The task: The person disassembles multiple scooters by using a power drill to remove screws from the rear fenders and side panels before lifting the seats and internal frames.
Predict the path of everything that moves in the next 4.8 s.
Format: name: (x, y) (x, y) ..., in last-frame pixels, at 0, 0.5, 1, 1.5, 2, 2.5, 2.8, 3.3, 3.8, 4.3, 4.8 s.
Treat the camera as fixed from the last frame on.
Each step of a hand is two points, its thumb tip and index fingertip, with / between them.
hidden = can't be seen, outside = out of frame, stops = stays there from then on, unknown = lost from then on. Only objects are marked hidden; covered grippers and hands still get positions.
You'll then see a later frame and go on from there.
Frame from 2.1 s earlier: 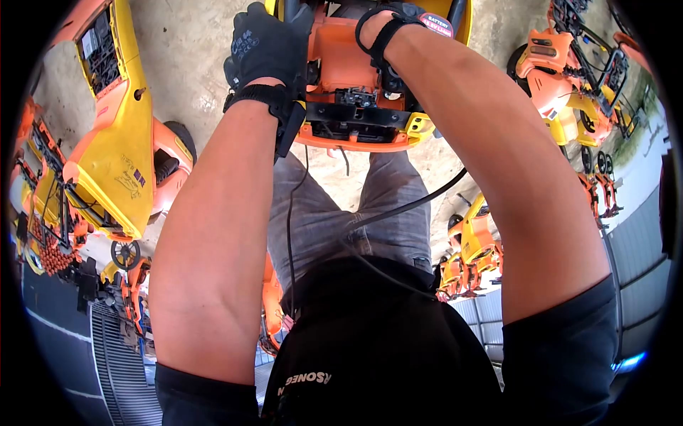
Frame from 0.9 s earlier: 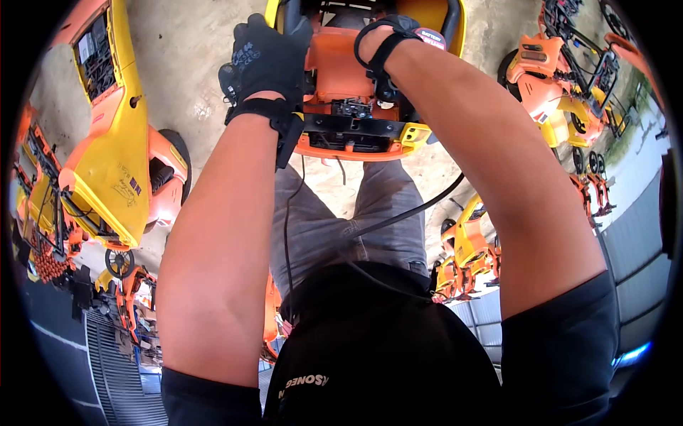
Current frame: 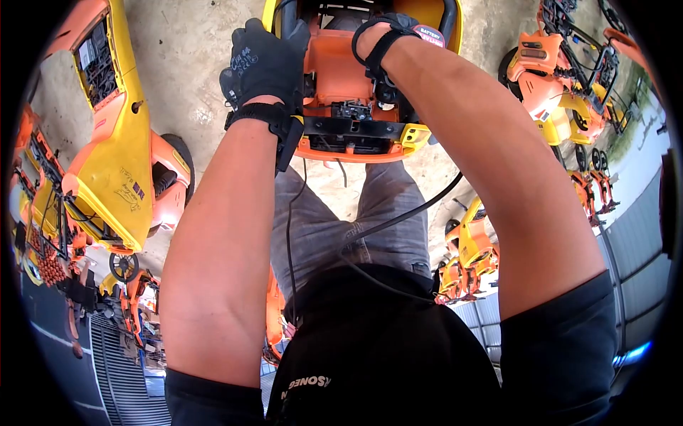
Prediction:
cordless power drill: (424, 35) (424, 36) (425, 37) (430, 29) (364, 27) (394, 30) (453, 102) (462, 201) (469, 292) (505, 266) (494, 253)
left hand: (306, 23)/(264, 29) (306, 24)/(266, 32) (306, 22)/(262, 29) (307, 24)/(265, 31) (298, 23)/(268, 29) (300, 22)/(269, 25) (274, 24)/(259, 45) (281, 197)/(331, 202) (368, 288)/(378, 274) (380, 297)/(381, 282) (365, 269)/(378, 255)
right hand: (366, 50)/(365, 45) (371, 52)/(370, 47) (342, 67)/(338, 64) (374, 41)/(373, 36) (364, 23)/(361, 18) (408, 62)/(428, 47) (448, 136)/(472, 117) (447, 246)/(459, 214) (437, 324)/(471, 280) (487, 280)/(485, 262) (490, 252)/(486, 244)

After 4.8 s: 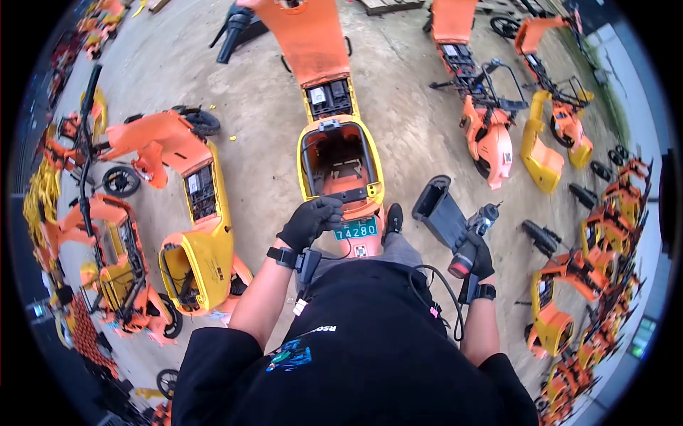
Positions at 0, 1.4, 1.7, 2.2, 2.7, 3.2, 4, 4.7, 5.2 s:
cordless power drill: (477, 231) (439, 178) (436, 184) (450, 203) (471, 206) (500, 237) (397, 328) (432, 335) (374, 341)
black plastic under-seat storage bucket: (441, 214) (446, 206) (435, 207) (440, 211) (453, 201) (465, 208) (337, 292) (289, 306) (281, 287)
left hand: (332, 202)/(340, 202) (396, 228)/(398, 229) (405, 217)/(404, 226) (400, 219)/(402, 226) (409, 226)/(410, 227) (472, 248)/(466, 217) (344, 325)/(344, 316) (287, 333)/(285, 326) (276, 311)/(277, 304)
right hand: (470, 230)/(466, 230) (438, 189)/(440, 185) (437, 191)/(439, 188) (450, 212)/(455, 207) (466, 217)/(470, 214) (488, 260)/(494, 251) (389, 345)/(390, 332) (430, 332)/(421, 342) (372, 340)/(365, 346)

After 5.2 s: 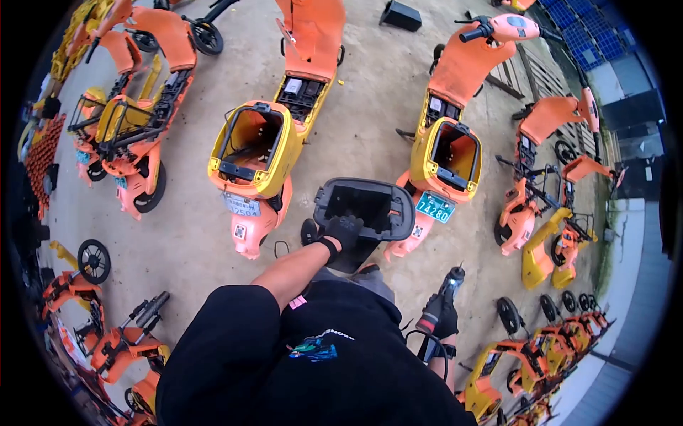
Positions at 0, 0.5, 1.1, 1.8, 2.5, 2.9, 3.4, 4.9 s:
cordless power drill: (449, 290) (458, 256) (480, 203) (477, 170) (484, 131) (489, 139) (480, 147) (498, 179)
black plastic under-seat storage bucket: (363, 214) (355, 193) (366, 157) (385, 101) (408, 76) (418, 77) (426, 78) (398, 97)
left hand: (355, 230)/(358, 225) (355, 221)/(352, 210) (356, 171)/(358, 168) (374, 108)/(375, 108) (398, 80)/(397, 83) (407, 79)/(407, 81) (416, 78)/(414, 80) (391, 91)/(390, 92)
right hand: (450, 288)/(432, 296) (456, 257)/(444, 264) (478, 205)/(471, 213) (473, 170)/(462, 177) (485, 131)/(472, 131) (486, 136)/(474, 138) (473, 144)/(468, 143) (486, 172)/(489, 185)

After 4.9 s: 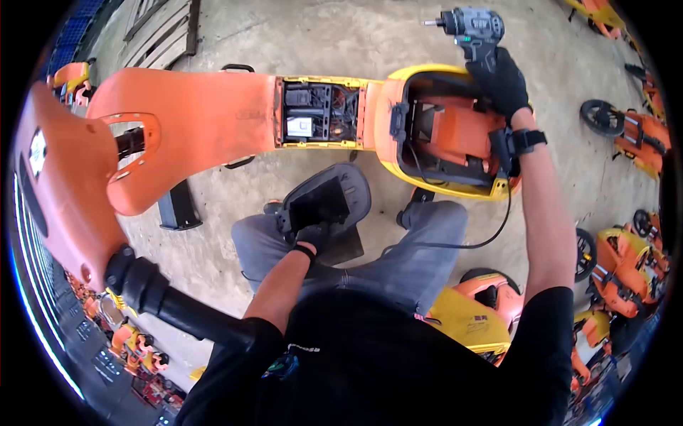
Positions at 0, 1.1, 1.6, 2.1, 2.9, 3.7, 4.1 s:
cordless power drill: (474, 32) hidden hidden (496, 46) (331, 157) (204, 218) (220, 206)
black plastic under-seat storage bucket: (326, 208) (348, 200) (352, 209) stops
left hand: (325, 228)/(324, 224) (345, 208)/(347, 199) (355, 219)/(360, 209) (344, 185)/(339, 174) (301, 189)/(302, 173) (208, 218)/(209, 207) (221, 206)/(223, 194)
right hand: (470, 62)/(487, 53) (464, 70)/(472, 57) (462, 82)/(473, 66) (490, 68)/(507, 56) (330, 181)/(343, 164) (275, 204)/(258, 200) (408, 131)/(420, 119)

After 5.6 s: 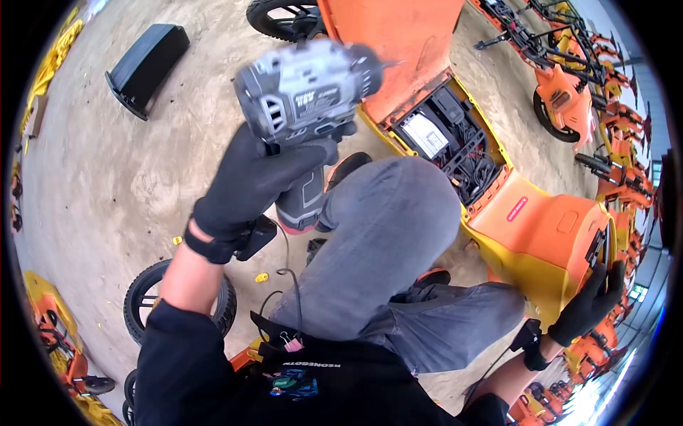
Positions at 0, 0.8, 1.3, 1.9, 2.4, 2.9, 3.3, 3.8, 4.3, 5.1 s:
cordless power drill: (304, 106) (505, 194) (464, 176) (462, 185) (450, 183) (478, 175) (473, 152) (468, 140) (474, 148) (474, 148)
yellow scooter side panel: (493, 253) (493, 253) (493, 253) (493, 253) (416, 179) (435, 193) (445, 202) (444, 196) (450, 203) (462, 211)
left hand: (322, 146)/(331, 103) (479, 298)/(494, 270) (435, 114)/(441, 104) (372, 113)/(369, 90) (364, 110)/(361, 90) (362, 100)/(360, 83) (358, 93)/(356, 85) (360, 92)/(358, 85) (344, 103)/(343, 97) (339, 108)/(336, 108)
right hand: (604, 263)/(619, 258) (493, 200)/(484, 188) (448, 193)/(447, 188) (447, 193)/(447, 189) (436, 191)/(437, 191) (457, 181)/(461, 178) (469, 160)/(482, 149) (468, 151)/(483, 137) (398, 163)/(403, 146) (420, 183)/(428, 172)

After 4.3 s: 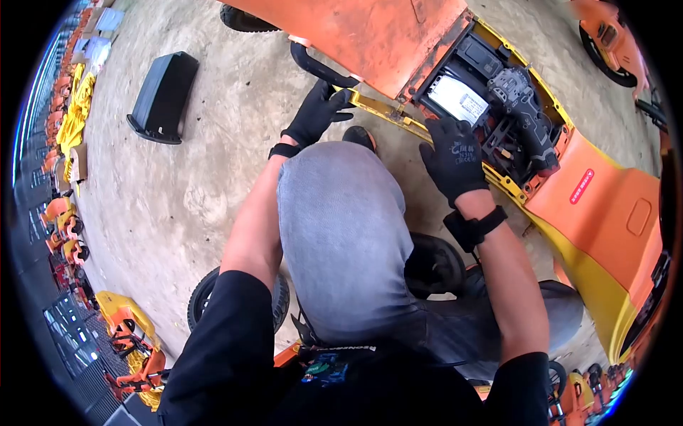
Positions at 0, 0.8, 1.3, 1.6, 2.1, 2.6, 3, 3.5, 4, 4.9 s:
cordless power drill: (523, 109) (523, 109) (523, 109) (517, 96) (510, 95) (581, 185) (549, 241) (539, 242) (540, 240) (545, 229)
yellow scooter side panel: (502, 183) (517, 195) stops
left hand: (348, 87)/(349, 78) (346, 93)/(346, 92) (341, 96)/(343, 92) (343, 98)/(342, 95) (324, 123)/(330, 90) (554, 86)/(544, 53) (478, 143)/(484, 130) (484, 137)/(491, 129) (480, 142)/(488, 136) (466, 158)/(475, 152)
right hand: (426, 145)/(430, 123) (460, 164)/(469, 148) (465, 164)/(468, 153) (512, 129)/(527, 110) (518, 118)/(537, 96) (581, 201)/(570, 182) (532, 246)/(532, 234) (524, 246)/(525, 235) (519, 248)/(523, 236) (528, 246)/(530, 245)

